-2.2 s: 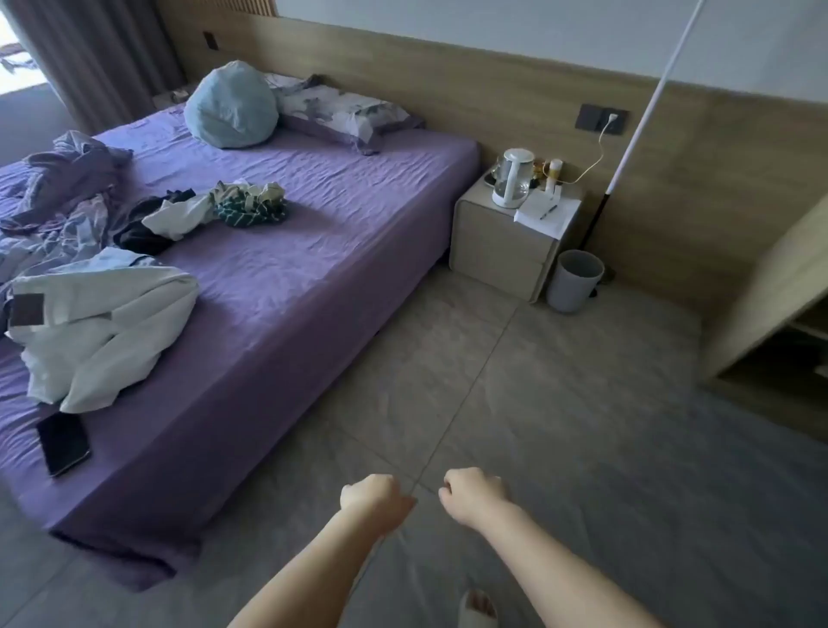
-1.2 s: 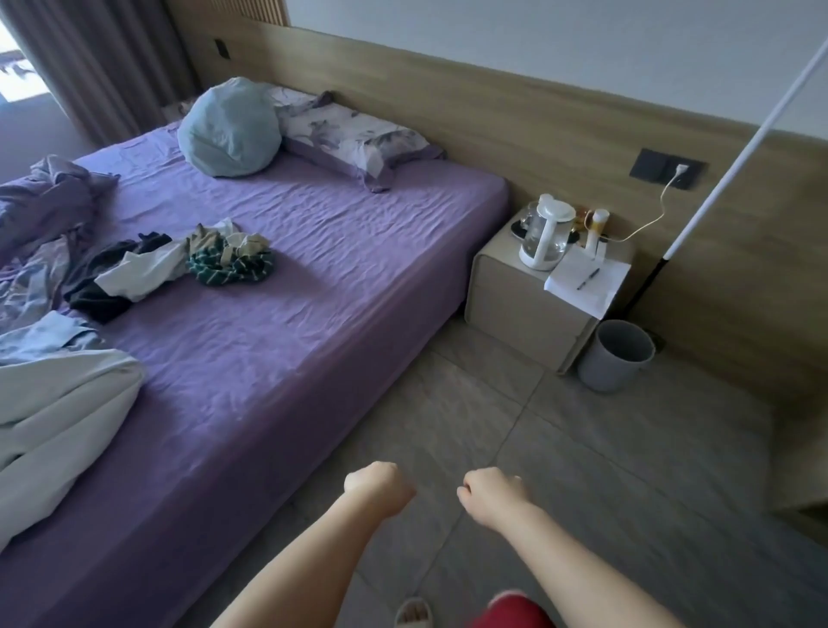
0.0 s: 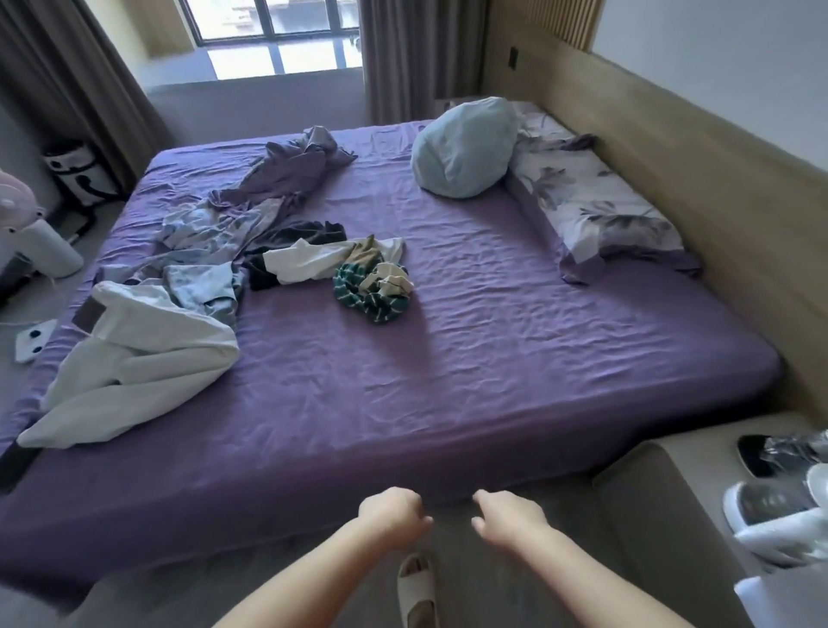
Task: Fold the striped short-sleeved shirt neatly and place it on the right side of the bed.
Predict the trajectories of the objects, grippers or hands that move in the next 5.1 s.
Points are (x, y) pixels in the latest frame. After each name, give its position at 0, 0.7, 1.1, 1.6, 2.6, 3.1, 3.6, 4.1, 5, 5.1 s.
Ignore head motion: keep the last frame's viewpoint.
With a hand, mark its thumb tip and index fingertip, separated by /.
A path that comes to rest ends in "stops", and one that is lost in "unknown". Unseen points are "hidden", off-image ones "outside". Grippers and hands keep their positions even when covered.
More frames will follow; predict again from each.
green striped polo shirt: (373, 285) (373, 285) (373, 285) (370, 280) (377, 292) (390, 242) (386, 209) (398, 259) (381, 238) (385, 239)
left hand: (430, 515)/(415, 517) (403, 373)/(396, 385) (393, 303)/(389, 315) (379, 256)/(377, 263) (375, 246)/(377, 249) (352, 184)/(355, 190) (342, 112)/(341, 124) (359, 166)/(345, 157) (310, 157)/(306, 153) (318, 154)/(304, 159)
right hand: (474, 509)/(481, 499) (430, 359)/(433, 357) (412, 289)/(415, 292) (394, 265)/(395, 269) (385, 255)/(390, 258) (397, 197)/(400, 188) (397, 122)/(395, 117) (396, 149)/(406, 125) (423, 132)/(415, 138) (431, 129)/(425, 135)

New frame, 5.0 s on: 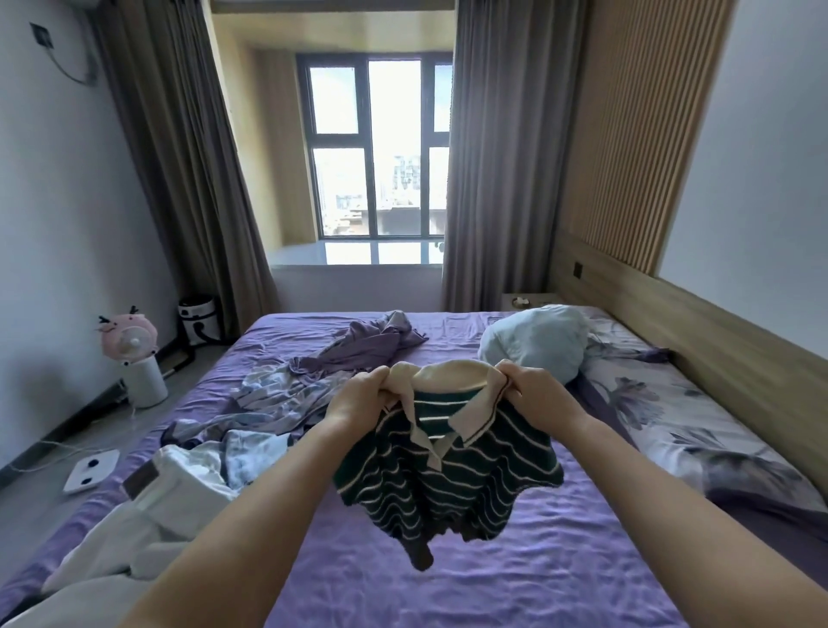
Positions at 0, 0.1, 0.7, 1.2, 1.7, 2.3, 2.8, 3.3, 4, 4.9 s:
green striped polo shirt: (448, 466) (452, 467) (477, 554) (478, 517) (469, 533) (466, 535) stops
left hand: (392, 389)/(389, 382) (400, 387)/(385, 388) (440, 486)/(408, 487) (437, 482)/(433, 483) (431, 490)/(425, 493) (415, 503)/(417, 490) (463, 523)/(467, 517) (457, 527)/(459, 526) (454, 542)/(452, 531) (460, 541)/(455, 534)
right hand: (509, 381)/(499, 385) (517, 378)/(510, 382) (518, 461)/(544, 466) (505, 472)/(511, 476) (480, 495)/(480, 487) (508, 529)/(497, 497) (465, 522)/(465, 525) (464, 520)/(464, 523) stops

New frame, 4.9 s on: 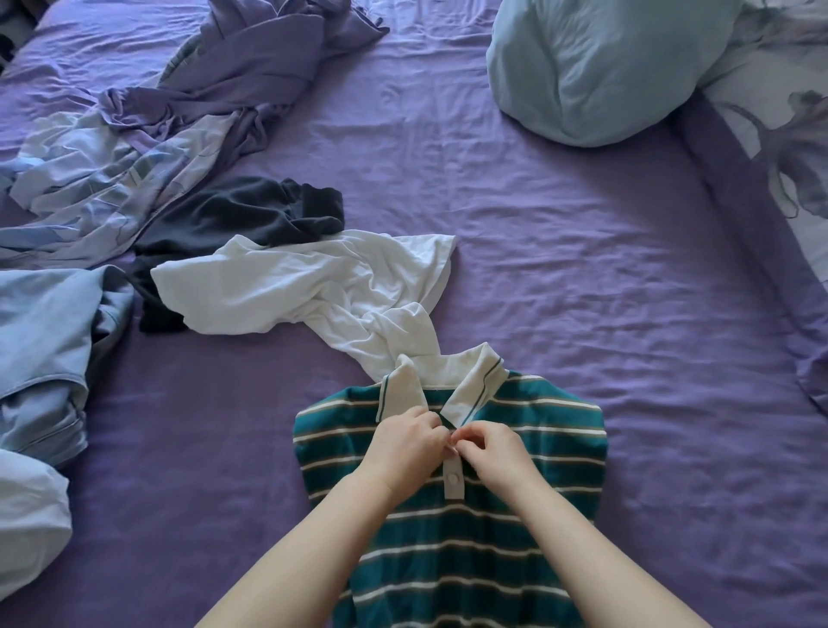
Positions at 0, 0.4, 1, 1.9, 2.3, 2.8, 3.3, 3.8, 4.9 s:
green striped polo shirt: (453, 509) (453, 511) (456, 509) (454, 496) (456, 480) (457, 471) (453, 472) (451, 486) (457, 507)
left hand: (444, 471)/(435, 464) (459, 438)/(450, 432) (454, 438)/(458, 435) (417, 386)/(444, 375) (409, 362)/(421, 337) (424, 380)/(407, 380) (402, 345)/(390, 353) (342, 408)/(341, 404) (405, 446)/(401, 403)
right hand: (454, 437)/(447, 434) (456, 443)/(450, 435) (461, 442)/(457, 439) (486, 393)/(452, 364) (483, 372)/(465, 355) (489, 366)/(490, 362) (515, 370)/(515, 357) (560, 413)/(576, 390) (529, 443)/(519, 397)

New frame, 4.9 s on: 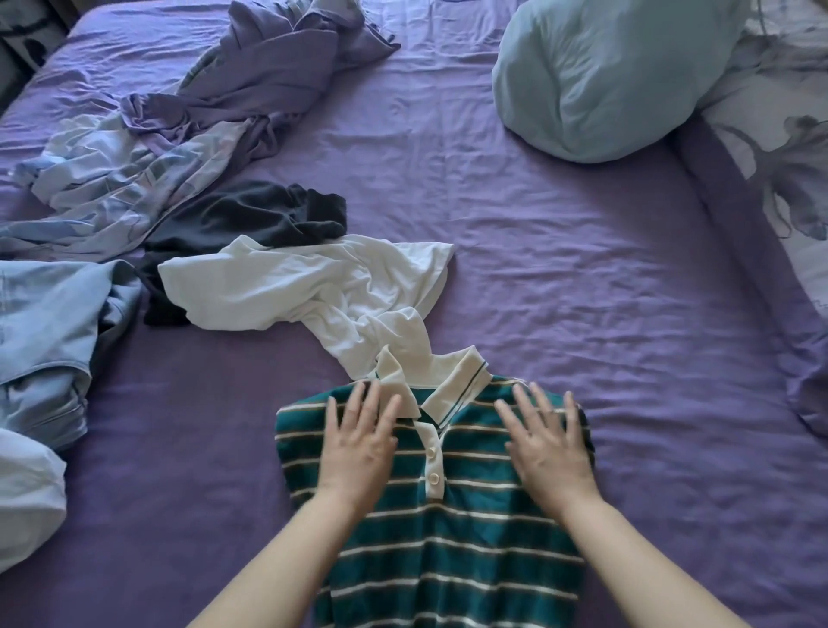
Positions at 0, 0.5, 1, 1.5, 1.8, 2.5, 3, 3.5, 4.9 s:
green striped polo shirt: (440, 508) (449, 521) (440, 537) (443, 527) (445, 527) (433, 581) (430, 592) (430, 583) (445, 457)
left hand: (392, 445)/(391, 404) (423, 470)/(403, 420) (424, 577)/(423, 521) (416, 615)/(404, 540) (421, 598)/(413, 530) outside outside outside (353, 385)/(349, 382)
right hand: (515, 448)/(506, 403) (504, 447)/(511, 417) (496, 526)/(500, 489) (522, 458)/(551, 418) (523, 456)/(550, 410) outside outside outside (516, 386)/(522, 384)

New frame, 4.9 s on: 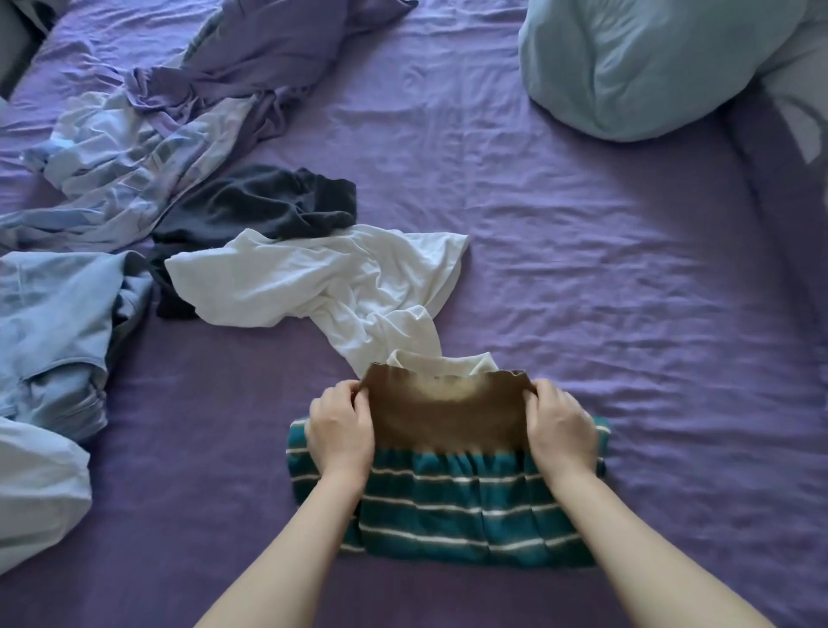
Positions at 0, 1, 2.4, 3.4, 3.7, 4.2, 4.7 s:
green striped polo shirt: (450, 466) (434, 468) (373, 473) (379, 471) (372, 473) (371, 473) (442, 373)
left hand: (359, 390)/(355, 385) (586, 552)/(557, 505) (315, 543)/(309, 533) (344, 429)/(309, 386) (316, 407)/(271, 391) (350, 445)/(328, 367) (342, 389)/(376, 350)
right hand: (527, 396)/(534, 393) (563, 422)/(557, 389) (330, 406)/(334, 384) (383, 443)/(400, 413) (326, 416)/(323, 360) (342, 422)/(330, 389) (478, 366)/(488, 332)

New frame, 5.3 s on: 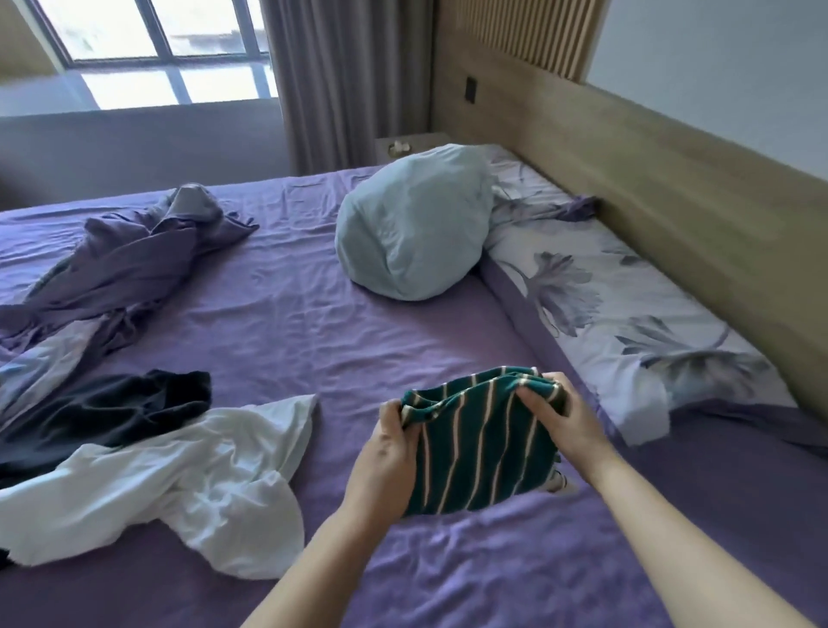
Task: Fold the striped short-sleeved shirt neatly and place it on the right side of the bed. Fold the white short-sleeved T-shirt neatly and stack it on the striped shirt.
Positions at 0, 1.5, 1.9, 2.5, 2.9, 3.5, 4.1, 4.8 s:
white short-sleeved T-shirt: (181, 479) (181, 479) (181, 479) (210, 470) (198, 476) (190, 560) outside outside
left hand: (412, 416)/(415, 419) (479, 432)/(462, 421) (429, 450)/(419, 435) (228, 551)/(236, 500) (183, 551)/(169, 522) (162, 601)/outside outside outside
right hand: (517, 390)/(525, 389) (480, 412)/(485, 381) (452, 417)/(457, 413) (289, 597)/(275, 545) (274, 626)/(244, 559) outside outside outside

